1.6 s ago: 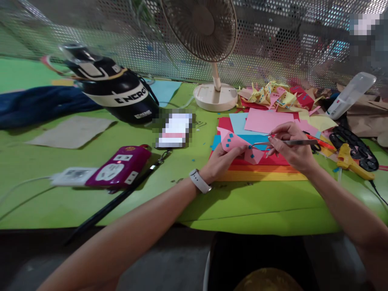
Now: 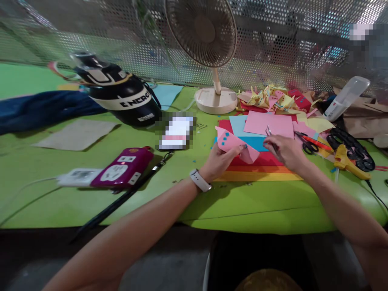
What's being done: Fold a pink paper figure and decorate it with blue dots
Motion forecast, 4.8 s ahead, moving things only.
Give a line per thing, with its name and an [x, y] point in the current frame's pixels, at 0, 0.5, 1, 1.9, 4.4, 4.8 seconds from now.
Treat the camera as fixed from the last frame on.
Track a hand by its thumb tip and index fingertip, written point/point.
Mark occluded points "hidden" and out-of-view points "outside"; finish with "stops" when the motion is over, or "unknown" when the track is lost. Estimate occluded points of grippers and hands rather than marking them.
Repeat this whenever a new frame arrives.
pink folded paper figure with blue dots: [235, 144] [236, 142] [231, 145] [240, 142] hidden [243, 138]
metal tweezers: [272, 138] [266, 156] stops
yellow hot glue gun: [347, 162] [347, 162] [347, 162] hidden [280, 158] [279, 158]
right hand: [263, 144]/[262, 146] [263, 144]/[255, 145] [248, 154]/[253, 159] [306, 116]/[303, 117] [270, 160]/[272, 164] [270, 161]/[275, 164]

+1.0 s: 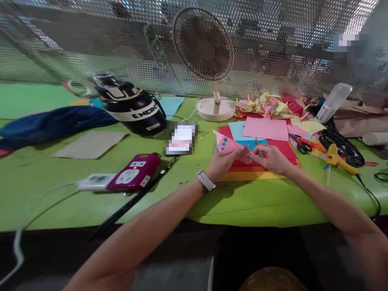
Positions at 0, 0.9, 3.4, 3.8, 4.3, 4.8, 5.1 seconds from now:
pink folded paper figure with blue dots: [231, 147] [239, 145] hidden [242, 141] stops
yellow hot glue gun: [338, 160] hidden [275, 158] stops
right hand: [247, 155]/[251, 160] [295, 118]/[293, 120] [267, 160]/[270, 164] stops

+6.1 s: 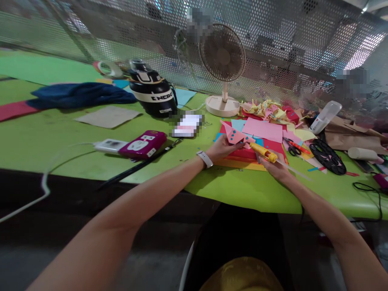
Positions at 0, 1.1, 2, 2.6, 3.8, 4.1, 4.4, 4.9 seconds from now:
pink folded paper figure with blue dots: [238, 136] [233, 133] [228, 130] stops
metal tweezers: hidden [256, 150] [261, 149] [271, 137] [276, 140] [270, 142] [267, 142] [261, 144]
left hand: [246, 144]/[244, 143] [243, 140]/[241, 137] [237, 134]/[235, 132] stops

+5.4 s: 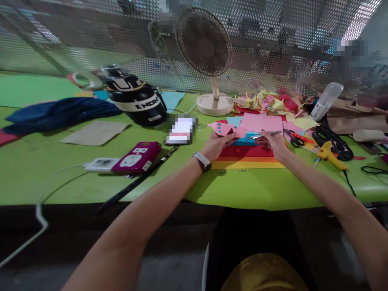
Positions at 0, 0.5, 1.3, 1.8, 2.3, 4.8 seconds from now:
metal tweezers: [266, 135] [262, 134] [259, 134] [265, 131] [272, 128] [257, 137]
right hand: [261, 130]/[260, 135] [257, 130]/[256, 135] [253, 131]/[252, 135] [260, 123]/[261, 133] [267, 119]/[266, 129] [248, 138]/[246, 139]

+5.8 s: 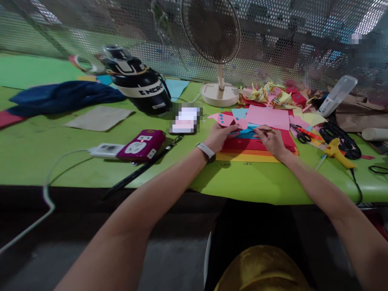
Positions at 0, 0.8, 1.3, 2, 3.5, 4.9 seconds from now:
pink folded paper figure with blue dots: [229, 121] [232, 123] [235, 124] [237, 125] stops
metal tweezers: [263, 130] [271, 125] [268, 126] [273, 123] stops
left hand: [240, 125]/[236, 123] [245, 128]/[242, 126] [248, 131]/[244, 128] stops
right hand: [255, 130]/[253, 132] [263, 123]/[262, 125] [261, 125]/[259, 127] [272, 116]/[270, 119] stops

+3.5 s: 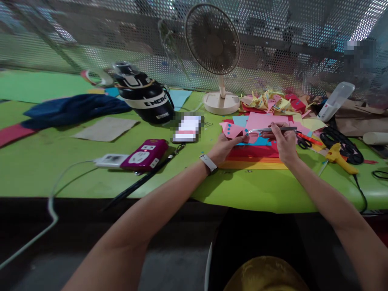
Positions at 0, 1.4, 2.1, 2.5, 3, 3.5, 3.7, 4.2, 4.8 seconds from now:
metal tweezers: [272, 129] [272, 131] [263, 139] [265, 136] [267, 135] [276, 132] [286, 122] [281, 154] [283, 164]
left hand: [247, 136]/[244, 134] [248, 137]/[245, 136] [250, 141]/[247, 138] [251, 140]/[248, 138] [251, 142]/[248, 139] [250, 139]/[248, 141] [247, 135]/[245, 136] [245, 134]/[242, 136] [245, 135]/[240, 137]
right hand: [271, 122]/[270, 126] [271, 123]/[270, 127] [254, 138]/[251, 137] [257, 137]/[252, 135] [259, 136]/[253, 134] [268, 128]/[262, 122] [276, 119]/[270, 113] [283, 159]/[273, 157] [331, 161]/[328, 147]

